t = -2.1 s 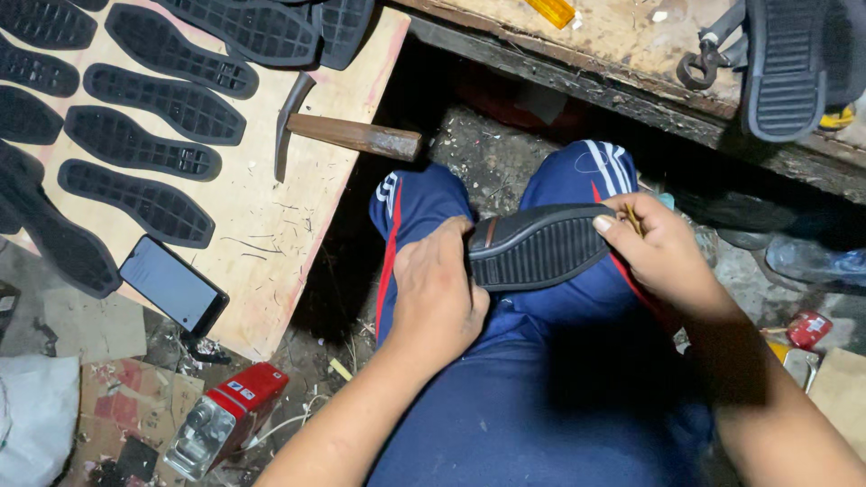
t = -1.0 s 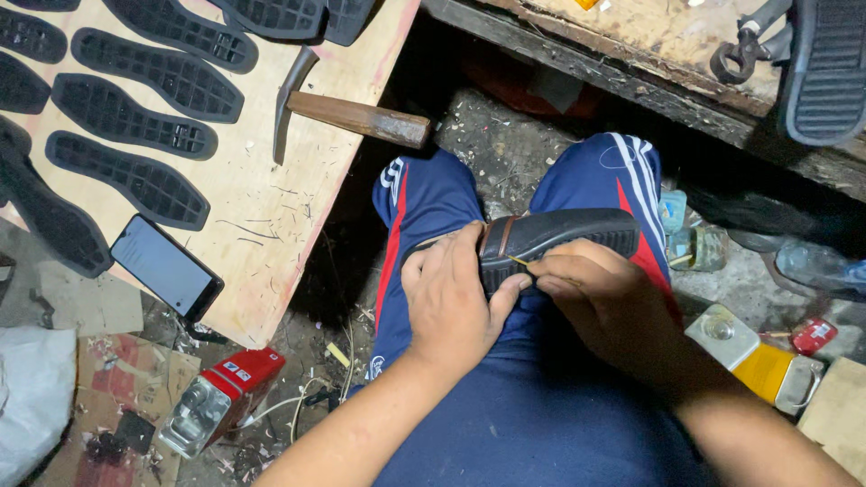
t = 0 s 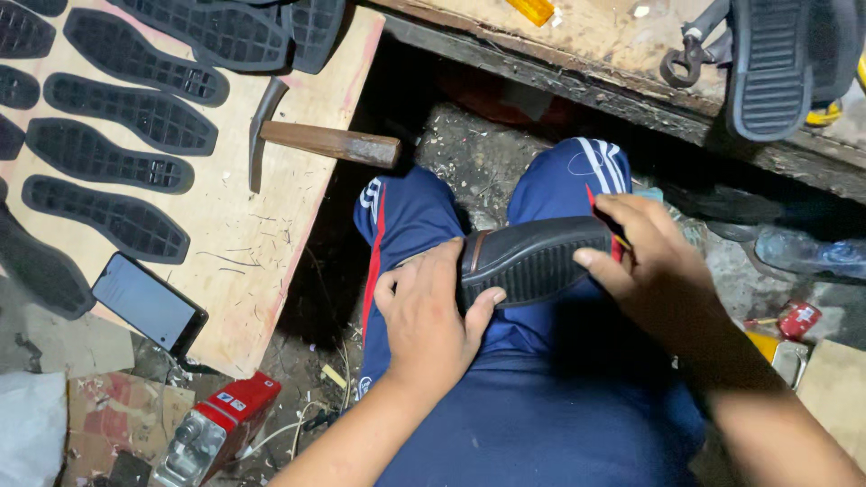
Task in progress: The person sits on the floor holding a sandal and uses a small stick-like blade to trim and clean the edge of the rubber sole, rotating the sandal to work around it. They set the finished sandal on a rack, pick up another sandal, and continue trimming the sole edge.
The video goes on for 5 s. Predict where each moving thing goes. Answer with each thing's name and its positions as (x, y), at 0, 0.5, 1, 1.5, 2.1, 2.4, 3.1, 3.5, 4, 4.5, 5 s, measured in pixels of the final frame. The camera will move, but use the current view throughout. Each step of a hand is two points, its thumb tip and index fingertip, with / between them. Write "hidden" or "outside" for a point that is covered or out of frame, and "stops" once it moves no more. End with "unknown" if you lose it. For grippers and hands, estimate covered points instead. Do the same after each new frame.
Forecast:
black loafer with brown strap: (487, 249) (513, 245) (513, 241) (515, 240) (518, 241) (523, 243) (446, 284) (445, 284) (446, 283) (526, 275) (490, 293)
black ribbed rubber sole: (501, 277) (521, 270) (519, 265) (520, 264) (526, 269) (533, 269) (568, 264) (567, 264) (569, 259) (544, 297) (509, 318)
thin yellow stick tool: (622, 243) (619, 246) (533, 268) (557, 255) (608, 244) (621, 252) (657, 272) (595, 266) (616, 262) (619, 289) (571, 317)
left hand: (501, 296)/(458, 241) (555, 284)/(516, 228) (544, 278)/(518, 226) (550, 277)/(516, 228) (558, 275)/(521, 230) (561, 281)/(526, 231) (597, 291)/(550, 264) (597, 289)/(551, 263) (598, 284)/(552, 262) (574, 316)/(549, 272) (541, 338)/(517, 287)
right hand: (587, 256)/(603, 211) (585, 267)/(598, 221) (564, 282)/(557, 270) (584, 280)/(577, 268) (631, 277)/(628, 264) (628, 267)/(633, 239) (668, 280)/(657, 266) (631, 289)/(627, 275) (640, 293)/(640, 280) (654, 343)/(649, 322) (603, 374)/(598, 346)

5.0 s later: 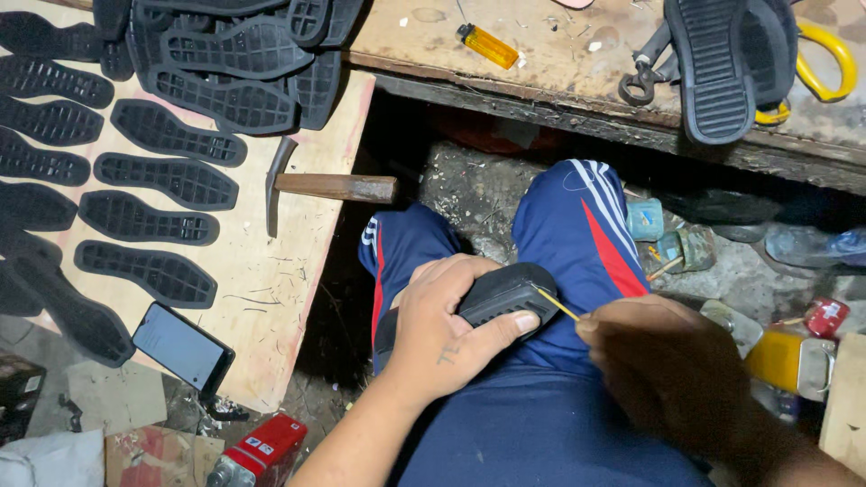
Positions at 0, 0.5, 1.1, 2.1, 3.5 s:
black loafer with brown strap: (480, 288) (474, 283) (486, 285) (371, 258) (374, 310)
black ribbed rubber sole: (498, 307) (493, 301) (501, 304) (436, 275) (597, 250)
thin yellow stick tool: (562, 307) (558, 299) (562, 296) (469, 298) hidden
left hand: (530, 324)/(505, 281) (528, 314)/(499, 273) (540, 309)/(508, 274) (412, 248)/(366, 226) (227, 240)/(312, 175)
right hand: (599, 359)/(589, 330) (597, 355)/(587, 328) (592, 344)/(588, 320) (449, 340)/(460, 265) (570, 300)/(516, 284)

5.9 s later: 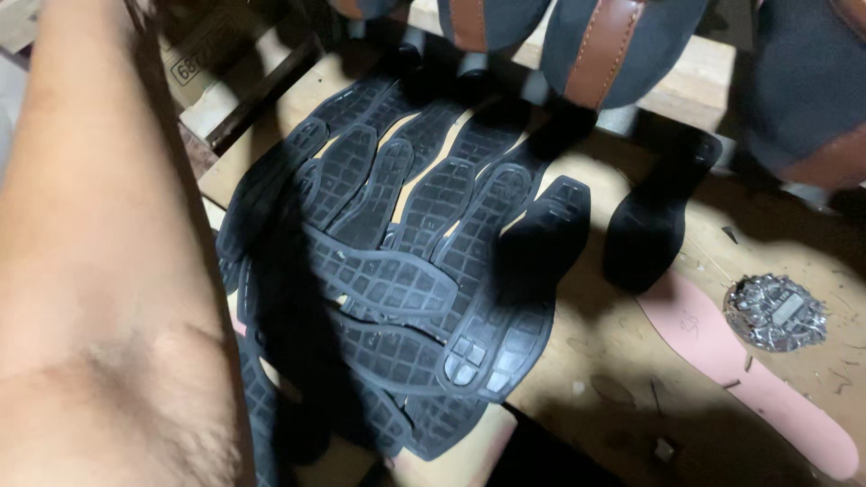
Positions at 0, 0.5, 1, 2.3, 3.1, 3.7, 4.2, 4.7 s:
black loafer with brown strap: hidden (43, 373) outside hidden hidden outside outside outside

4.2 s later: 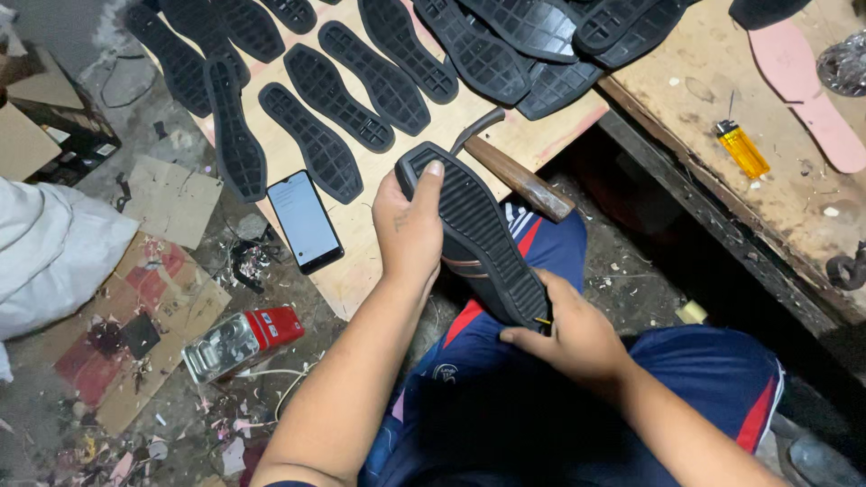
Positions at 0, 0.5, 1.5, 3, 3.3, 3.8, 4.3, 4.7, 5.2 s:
black loafer with brown strap: (457, 254) (455, 264) (464, 247) (539, 251) (545, 250) (552, 252) (486, 250) (496, 254) (513, 256)
black ribbed rubber sole: (480, 237) (476, 243) (499, 236) (506, 267) (511, 268) (521, 267) (526, 242) (538, 252) (561, 247)
thin yellow stick tool: (543, 322) (542, 325) hidden (608, 443) (609, 445) (608, 450) (624, 421) (626, 402) (629, 381)
left hand: (433, 165)/(438, 162) (440, 189)/(436, 184) (521, 245)/(489, 222) (549, 308)/(546, 237) (551, 312)/(549, 241) (561, 318)/(559, 247) (553, 257)/(551, 233) (560, 254)/(556, 241) (598, 277)/(586, 245)
right hand: (506, 337)/(531, 269) (505, 338)/(528, 278) (554, 342)/(569, 292) (537, 385)/(608, 341) (537, 389)/(608, 346) (536, 389)/(606, 349) (549, 390)/(629, 319) (567, 377)/(631, 315) (570, 384)/(609, 313)

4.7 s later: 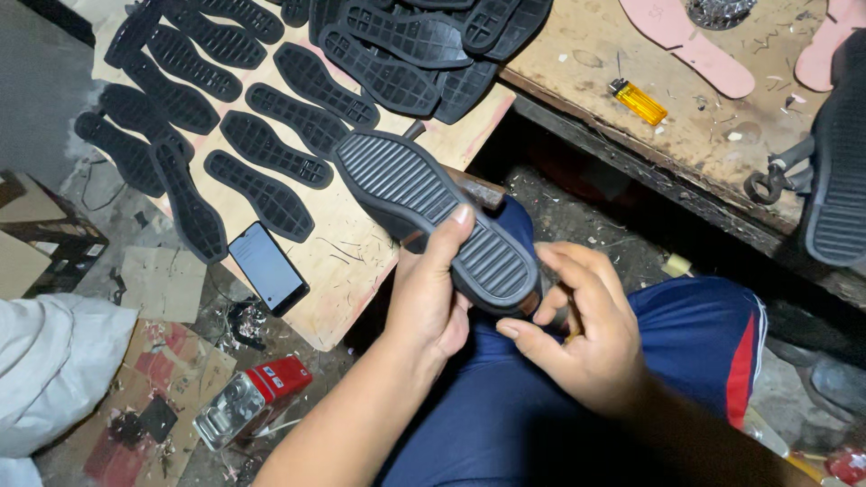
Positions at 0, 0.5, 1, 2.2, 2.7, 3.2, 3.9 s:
black loafer with brown strap: (410, 231) (430, 230) (487, 221) (500, 229) (429, 241) (421, 241) (420, 243)
black ribbed rubber sole: (433, 216) (454, 207) (442, 224) (449, 227) (460, 228) (447, 228) (445, 229)
thin yellow stick tool: (563, 336) (566, 318) (565, 295) (526, 296) (568, 265) (570, 285) (574, 284)
left hand: (462, 215)/(464, 207) (498, 226)/(487, 202) (489, 270)/(490, 234) (500, 278)/(495, 242) (488, 245)/(494, 229) (472, 231)/(480, 229) (469, 231)/(475, 231)
right hand: (506, 328)/(541, 254) (517, 336)/(534, 261) (595, 332)/(591, 300) (542, 344)/(539, 316) (552, 279)/(546, 279) (548, 304)/(548, 299) (555, 298)/(555, 291)

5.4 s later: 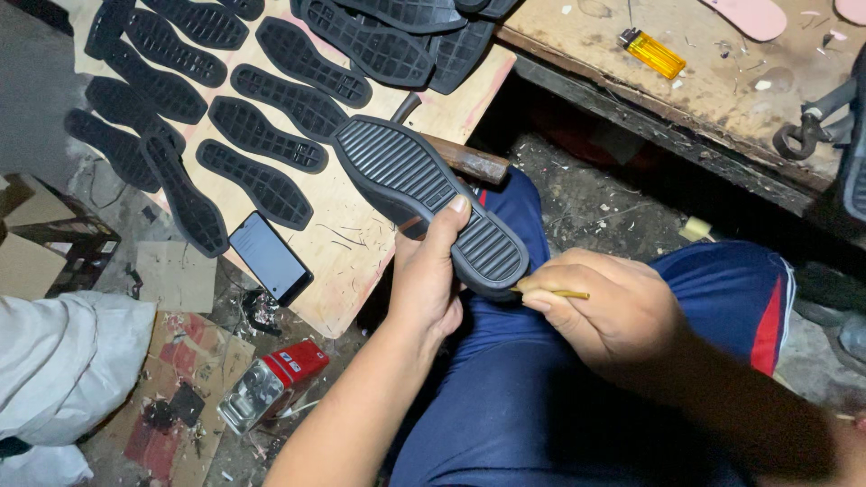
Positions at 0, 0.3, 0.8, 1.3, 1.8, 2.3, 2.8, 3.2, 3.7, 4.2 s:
black loafer with brown strap: (406, 219) (408, 217) (405, 218) (411, 219) (411, 222) (460, 240) (469, 238) (469, 240) (501, 211) (443, 248)
black ribbed rubber sole: (430, 198) (428, 194) (424, 187) (428, 188) (431, 192) (481, 204) (496, 208) (500, 211) (460, 222) (460, 223)
thin yellow stick tool: (558, 292) (553, 294) (527, 308) (507, 300) (548, 277) (541, 290) (537, 281) (512, 263) (518, 248) (518, 252)
left hand: (460, 203)/(461, 199) (463, 202)/(457, 193) (465, 197)/(432, 186) (468, 202)/(425, 193) (474, 208)/(448, 190) (529, 243)/(457, 198) (532, 257)/(465, 204) (528, 260)/(478, 200) (496, 270)/(497, 219) (500, 274)/(495, 219)
right hand: (535, 303)/(532, 287) (532, 307)/(530, 287) (509, 318)/(502, 292) (498, 308)/(491, 287) (569, 302)/(564, 284) (533, 301)/(522, 279) (531, 294)/(520, 269) (535, 298)/(526, 278) stops

